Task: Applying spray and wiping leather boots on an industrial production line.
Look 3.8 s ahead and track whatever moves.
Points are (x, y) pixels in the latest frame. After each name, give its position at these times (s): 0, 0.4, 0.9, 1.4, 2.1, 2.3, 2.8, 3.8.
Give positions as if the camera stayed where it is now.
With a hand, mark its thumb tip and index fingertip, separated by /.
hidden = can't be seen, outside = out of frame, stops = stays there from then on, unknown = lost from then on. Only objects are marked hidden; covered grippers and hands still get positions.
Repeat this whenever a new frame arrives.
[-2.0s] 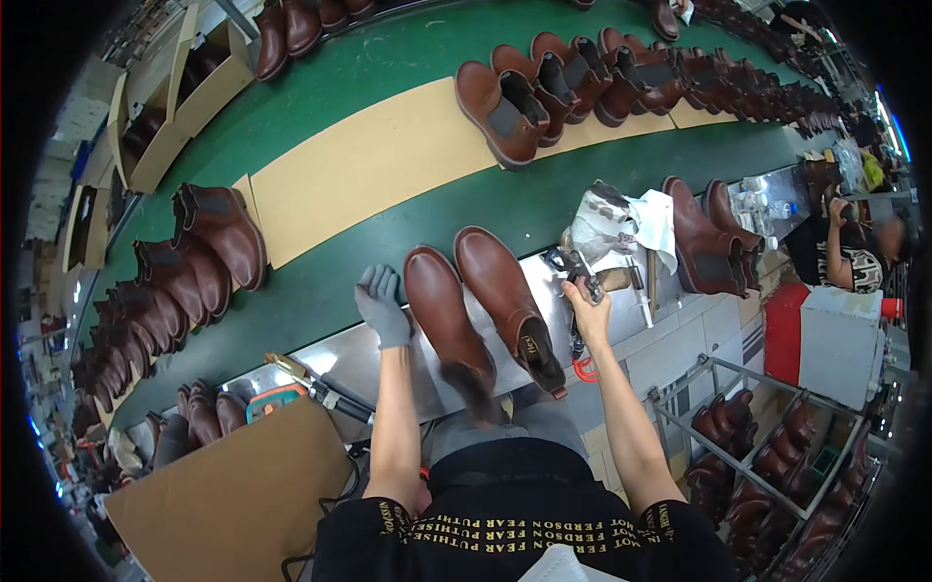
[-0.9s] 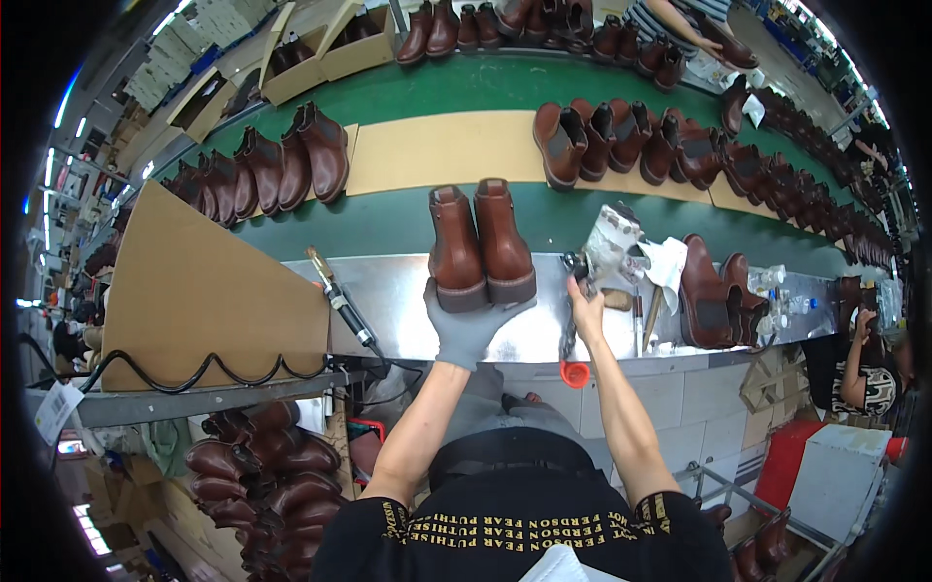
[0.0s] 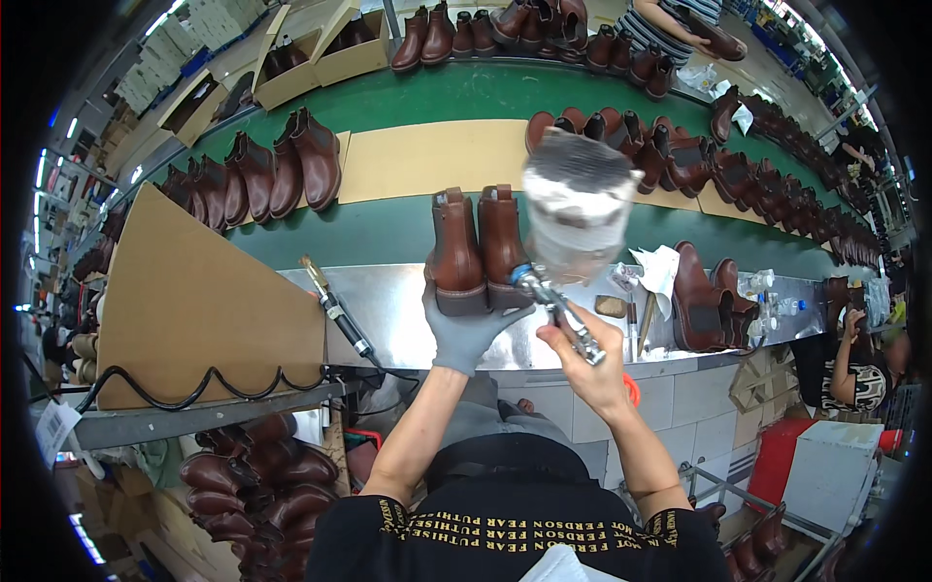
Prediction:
brown leather ankle boot: (456, 255) (437, 291) (438, 280) (498, 284) (471, 256) (471, 246) hidden hidden
brown leather ankle boot: (502, 247) (485, 295) (492, 284) (439, 282) (423, 272) (425, 267) hidden hidden
spray gun with wrapped cup: (568, 255) (580, 275) (560, 220) (560, 220) (581, 255) (534, 217) (534, 198) (500, 158)
left hand: (438, 271)/(477, 242) (419, 312)/(452, 293) (393, 283)/(420, 282) (439, 257)/(443, 236) (432, 265)/(430, 248) (437, 258)/(431, 239) unknown
right hand: (541, 334)/(551, 305) (558, 319)/(573, 327) (463, 309)/(466, 302) (471, 188)/(492, 194) (547, 313)/(551, 310) (509, 291)/(523, 268) (530, 272)/(557, 290) (474, 245)/(492, 225)

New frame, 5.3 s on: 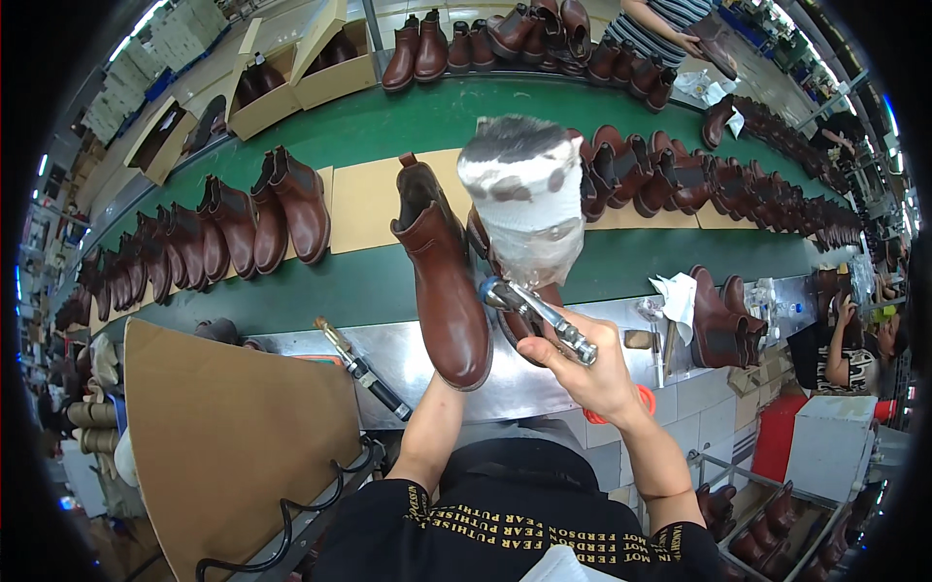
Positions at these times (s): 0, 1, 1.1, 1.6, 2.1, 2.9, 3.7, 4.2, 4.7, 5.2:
brown leather ankle boot: hidden hidden hidden (541, 320) (541, 320) (541, 320) (541, 320) (590, 258) (665, 103) (627, 102)
brown leather ankle boot: hidden hidden hidden (434, 296) (270, 275) (260, 280) (332, 246) (437, 142) (526, 79) (529, 104)
spray gun with wrapped cup: (527, 255) (669, 265) (659, 292) (612, 318) (622, 319) (623, 317) (611, 301) (603, 320) stops
right hand: (522, 349)/(529, 311) (625, 315)/(626, 309) (624, 328)/(626, 332) (599, 354)/(601, 359) (604, 355)/(603, 361) (603, 365)/(607, 368) (565, 325)/(578, 303) (635, 241)/(643, 230) (692, 86)/(695, 88) (648, 90)/(654, 93)

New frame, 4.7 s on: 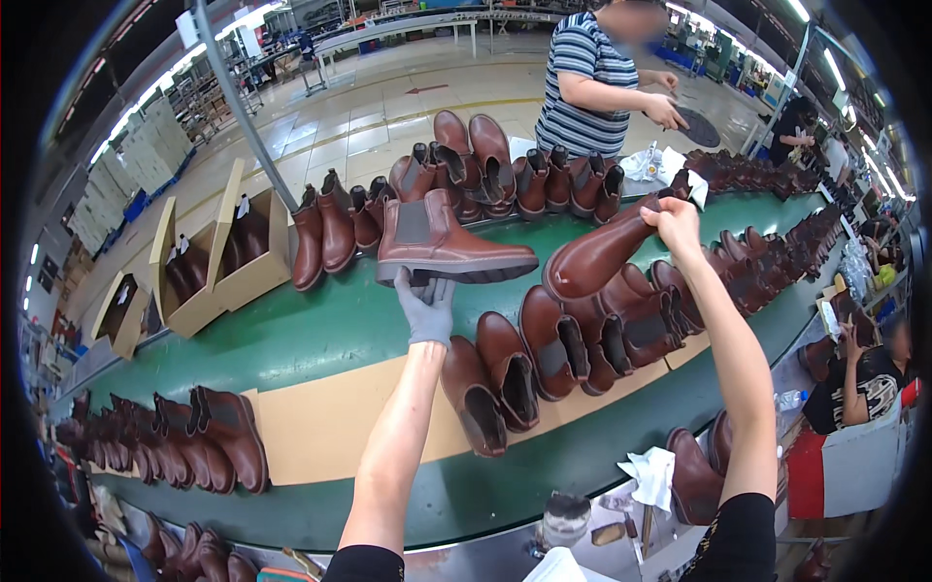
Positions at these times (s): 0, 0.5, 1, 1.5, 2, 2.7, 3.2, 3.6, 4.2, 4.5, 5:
brown leather ankle boot: (612, 247) (571, 236) stops
brown leather ankle boot: (444, 244) (460, 261) (493, 266) (491, 266) (497, 264) (502, 258) (476, 283) stops
brown leather ankle boot: (472, 393) (472, 393) (472, 393) (472, 393) (472, 393) (472, 393) (472, 393) (472, 393) (446, 545) (453, 568) (496, 573)
brown leather ankle boot: (508, 370) (508, 370) (508, 370) (508, 370) (508, 370) (508, 370) (508, 370) (508, 370) (465, 576) outside outside
left hand: (399, 270)/(415, 270) (434, 277)/(443, 280) (466, 271)/(475, 280) (467, 271)/(476, 297) (322, 475)/(297, 452) unknown
right hand: (644, 211)/(648, 211) (592, 210)/(600, 210) (553, 241)/(534, 231) (540, 267)/(515, 255) (540, 260)/(520, 250) (568, 243)/(548, 233) (547, 294)/(531, 279) (491, 449)/(483, 400) outside outside (539, 561)/(514, 555)

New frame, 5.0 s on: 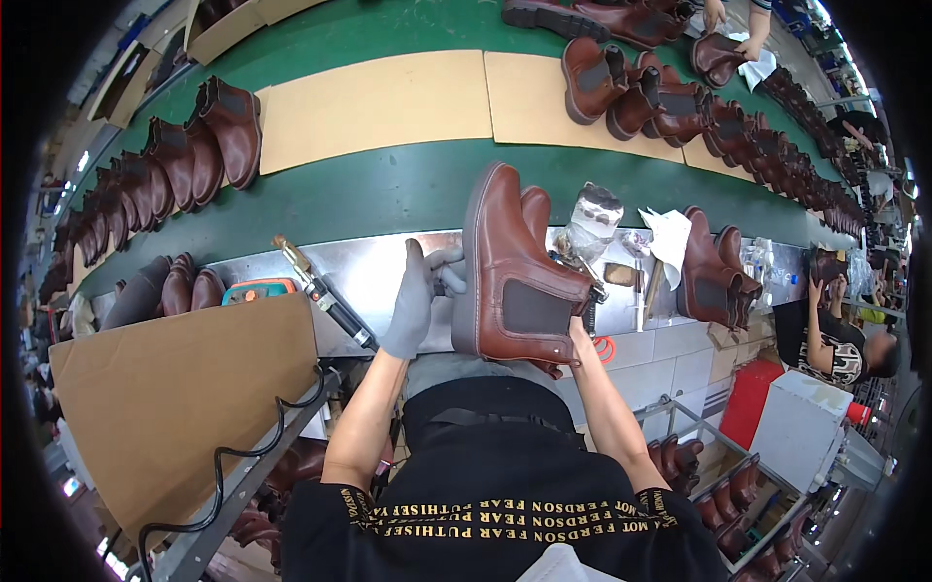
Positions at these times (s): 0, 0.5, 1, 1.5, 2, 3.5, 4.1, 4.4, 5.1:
spray gun with wrapped cup: (587, 240) (587, 240) (587, 240) (587, 240) (587, 240) (587, 240) (589, 245) (581, 208) (595, 205)
brown leather ankle boot: (513, 276) (469, 275) (476, 271) (430, 259) (404, 289) (451, 263) (453, 267) (465, 272) (479, 274)
brown leather ankle boot: (536, 218) (539, 276) (524, 277) (524, 277) (499, 284) (521, 245) (526, 256) (528, 270) (535, 263)
left hand: (409, 241)/(462, 256) (452, 268)/(449, 248) (470, 275)/(439, 248) (405, 255)/(425, 249) (395, 297)/(424, 288) (446, 219)/(462, 211) (462, 214)/(477, 210) (471, 215)/(486, 211) (481, 215)/(497, 214)
right hand: (561, 271)/(530, 267) (538, 281)/(531, 276) (506, 301)/(502, 268) (581, 279)/(573, 268) (523, 264)/(521, 272) (543, 250)/(540, 243) (571, 291)/(573, 292) (568, 282)/(570, 260) (566, 276)/(569, 255)

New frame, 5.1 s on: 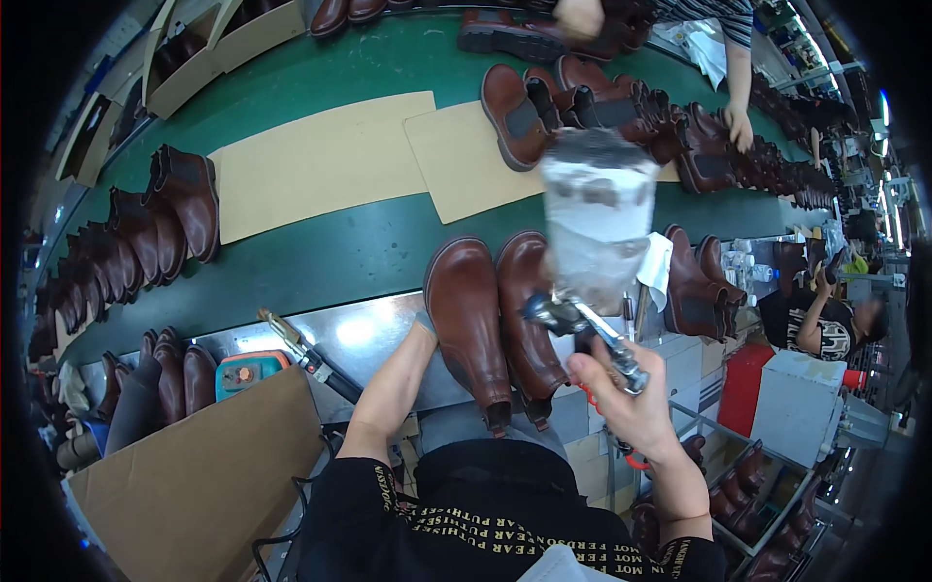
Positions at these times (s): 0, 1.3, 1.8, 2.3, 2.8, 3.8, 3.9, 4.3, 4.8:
spray gun with wrapped cup: (590, 269) (595, 239) (631, 242) (654, 277) (631, 273) (589, 273) stops
brown leather ankle boot: (469, 323) (459, 317) (463, 318) (454, 308) (460, 320) (450, 321) (451, 319) (450, 311) (473, 347)
brown leather ankle boot: (530, 323) (514, 321) (525, 317) (505, 312) (510, 323) (506, 322) (507, 321) (495, 312) (519, 317)
left hand: (465, 266)/(480, 261) (467, 266)/(481, 263) (470, 267)/(484, 264) (465, 269)/(478, 266) (466, 279)/(478, 276) (454, 300)/(395, 263) (453, 297)/(395, 263) (431, 338)/(441, 334) (457, 379)/(495, 331)
right hand: (570, 354)/(570, 328) (587, 320)/(591, 296) (610, 310)/(619, 329) (614, 329)/(612, 345) (603, 320)/(606, 340) (504, 296)/(538, 271) (500, 293)/(537, 271) (539, 312)/(522, 318) (565, 336)/(582, 321)

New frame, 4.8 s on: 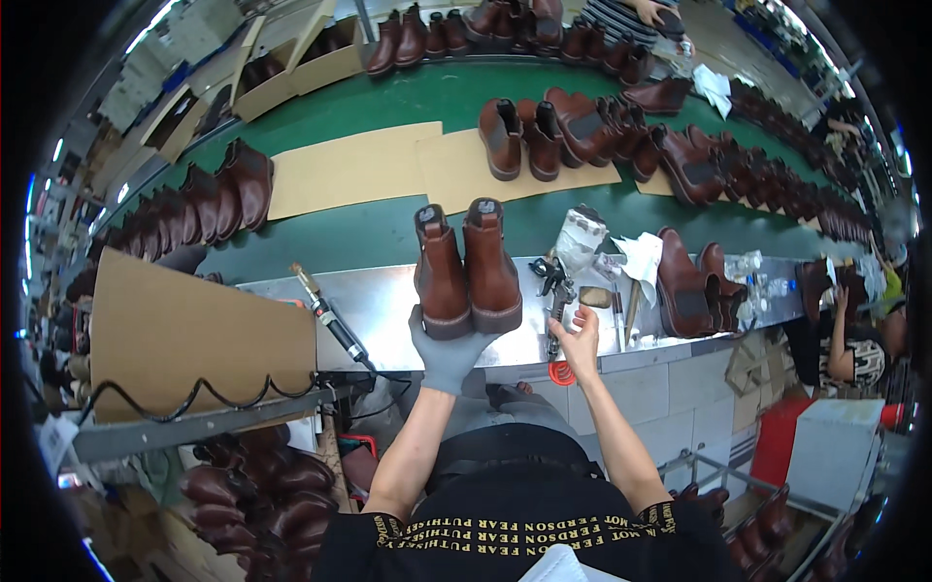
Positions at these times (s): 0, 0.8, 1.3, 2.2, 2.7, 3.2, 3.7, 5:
spray gun with wrapped cup: (571, 259) (597, 238) (572, 245) (544, 222) (566, 264) (475, 202) (490, 177) (520, 198)
brown leather ankle boot: (441, 276) (445, 252) (427, 274) (467, 258) (466, 251) (491, 262) hidden hidden
brown leather ankle boot: (491, 271) (497, 244) (478, 276) (401, 259) (412, 263) (416, 245) hidden hidden
left hand: (423, 300)/(463, 270) (430, 270)/(475, 242) (411, 298)/(447, 274) (411, 217)/(392, 191) (428, 251)/(423, 231) (441, 239)/(436, 216) unknown
right hand: (550, 316)/(571, 308) (579, 331)/(592, 298) (551, 290)/(559, 300) (429, 208)/(450, 208) (545, 314)/(555, 316) (469, 283)/(476, 263) (471, 262)/(485, 237) (502, 271)/(517, 287)

